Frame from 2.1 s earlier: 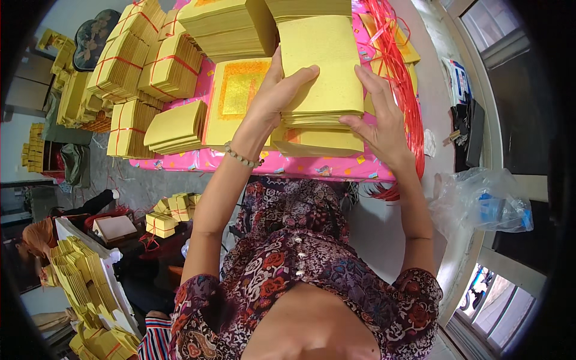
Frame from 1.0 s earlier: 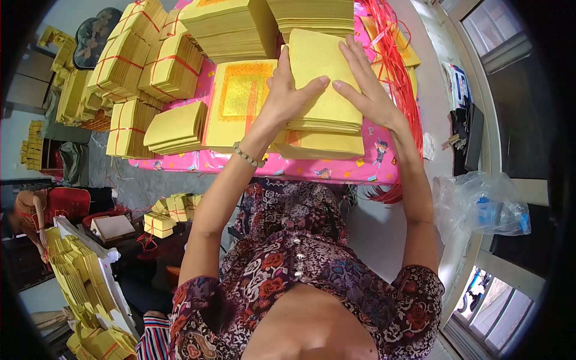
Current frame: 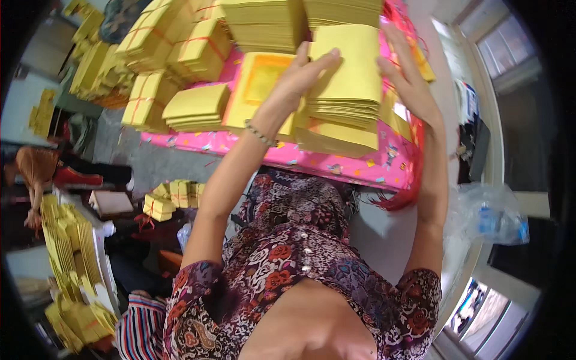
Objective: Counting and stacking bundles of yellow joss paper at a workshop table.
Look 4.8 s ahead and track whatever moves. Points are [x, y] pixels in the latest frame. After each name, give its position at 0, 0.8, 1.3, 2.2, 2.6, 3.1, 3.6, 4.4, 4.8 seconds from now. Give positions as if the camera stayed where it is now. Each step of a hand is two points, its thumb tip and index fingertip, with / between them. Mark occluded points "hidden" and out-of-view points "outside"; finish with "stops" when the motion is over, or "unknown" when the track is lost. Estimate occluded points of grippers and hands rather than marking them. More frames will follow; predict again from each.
stack of folded yellow joss paper: [346, 72] [369, 77] stops
stack of folded yellow joss paper: [196, 107] [208, 108] [217, 105] stops
left hand: [338, 53]/[308, 49] [200, 118]/[212, 121] [205, 104]/[214, 109] [216, 96]/[214, 100] [213, 98]/[213, 101] [207, 99]/[209, 106] [202, 103]/[206, 111] stops
right hand: [381, 63]/[386, 31] [225, 94]/[225, 87] [230, 97]/[229, 94] [236, 92]/[231, 92] [237, 90]/[229, 88] [272, 117]/[268, 108] [248, 131]/[242, 117] [245, 133]/[241, 117] [244, 129]/[240, 109]

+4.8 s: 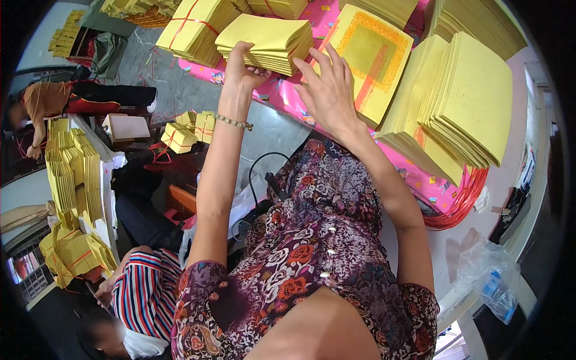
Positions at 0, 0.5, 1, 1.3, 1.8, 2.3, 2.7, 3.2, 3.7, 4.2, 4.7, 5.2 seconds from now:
yellow joss paper sheets with gold foil: [367, 59] [367, 59] [367, 59] [367, 59] [355, 55] [357, 55] [365, 48] [371, 43] [373, 69] [360, 73] [347, 75] [345, 76]
left hand: [252, 42]/[255, 51] [253, 44]/[257, 50] [256, 47]/[255, 54] [255, 49]/[255, 57] [307, 85]/[307, 66] [312, 88]/[312, 69] [329, 85]/[340, 72] [327, 61]/[325, 51] [331, 70]/[335, 57] [328, 60]/[332, 42] [336, 55]/[332, 48] [334, 54]/[336, 52]
right hand: [299, 87]/[300, 62] [297, 84]/[299, 55] [344, 102]/[350, 78] [345, 100]/[351, 87] [347, 92]/[354, 93] [350, 87]/[356, 89] [348, 85]/[354, 85] [350, 86]/[377, 68] [357, 79]/[358, 60] [354, 75]/[359, 61] [353, 66]/[357, 54] [353, 66]/[352, 55]

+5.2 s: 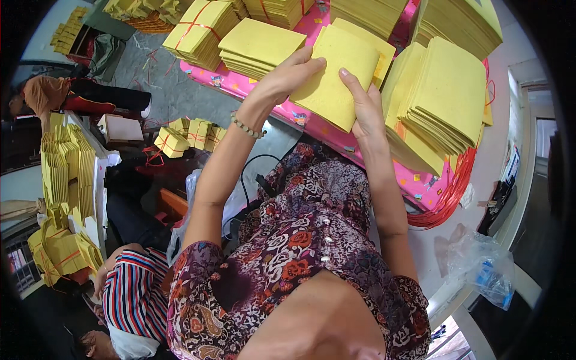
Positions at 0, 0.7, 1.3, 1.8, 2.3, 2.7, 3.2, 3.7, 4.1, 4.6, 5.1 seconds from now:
yellow joss paper sheets with gold foil: [336, 77] [343, 75] [352, 77] [339, 79] [326, 86] [323, 82] [317, 71] [314, 89] [289, 102] [275, 37] [275, 52]
left hand: [327, 61]/[328, 60] [326, 73]/[327, 51] [331, 75]/[331, 55] [324, 69]/[324, 54] [315, 68]/[318, 59] [315, 64]/[318, 61] [308, 57]/[308, 56] [305, 73]/[306, 66] [292, 82]/[293, 77] [248, 22]/[236, 12] [258, 34]/[249, 21]
right hand: [343, 71]/[342, 63] [339, 84]/[355, 68] [352, 81]/[362, 67] [360, 72]/[355, 64] [366, 60]/[357, 63] [345, 80]/[333, 79] [337, 100]/[326, 102] [347, 79]/[341, 73] [329, 91]/[329, 88] [308, 43]/[311, 42] [292, 61]/[307, 60]

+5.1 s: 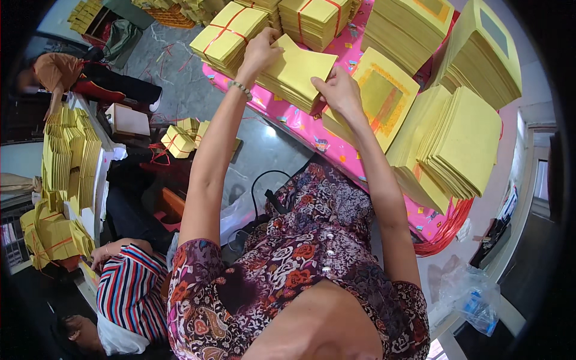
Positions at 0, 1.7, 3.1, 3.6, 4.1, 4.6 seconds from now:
stack of folded yellow joss paper: [290, 83] [288, 75] [478, 118] [464, 111] [460, 103] [461, 110]
left hand: [282, 49]/[275, 34] [284, 76]/[279, 78] [473, 65]/[466, 67] [460, 70]/[454, 73] [452, 61]/[452, 68] [456, 67]/[453, 71]
right hand: [313, 81]/[327, 82] [294, 81]/[303, 60] [511, 135]/[507, 117] [493, 125]/[489, 107] [496, 113]/[490, 95] [490, 106]/[485, 79]

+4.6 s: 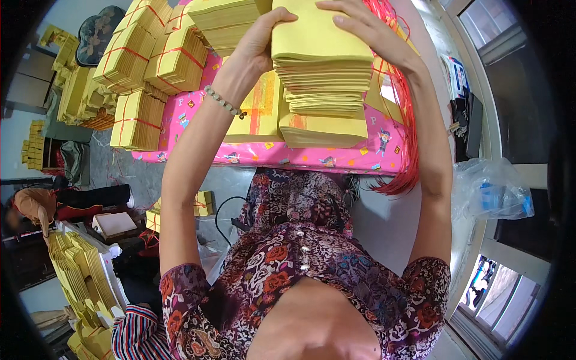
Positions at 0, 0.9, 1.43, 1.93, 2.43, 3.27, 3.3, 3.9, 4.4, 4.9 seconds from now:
stack of folded yellow joss paper: [322, 43] [335, 50] [340, 52] [334, 47] [333, 46] [328, 41] [328, 41] [326, 39] [324, 41] [332, 52]
left hand: [294, 13]/[304, 18] [281, 4]/[308, 9] [290, 9]/[318, 20] [291, 5]/[309, 13] [283, 3]/[311, 13] [303, 7]/outside [304, 7]/outside [301, 2]/outside [308, 9]/outside [318, 23]/outside
right hand: [337, 15]/outside [367, 29]/[354, 9] [382, 33]/[359, 18] [354, 15]/outside [337, 35]/[334, 2] [333, 72]/[321, 16] [332, 81]/[319, 22] [325, 80]/[314, 22] [325, 82]/[313, 26] [333, 59]/[330, 19]

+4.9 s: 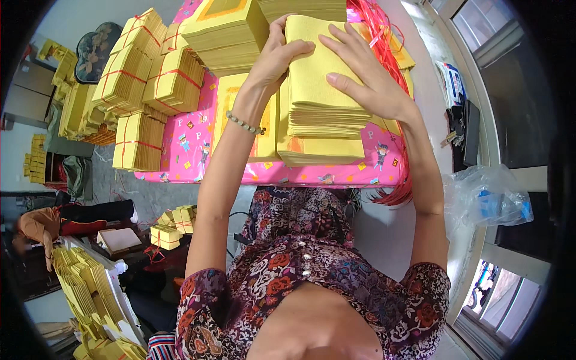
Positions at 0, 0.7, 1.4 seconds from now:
left hand: [314, 44]/[294, 19] [303, 34]/[282, 2] [320, 86]/[325, 52]

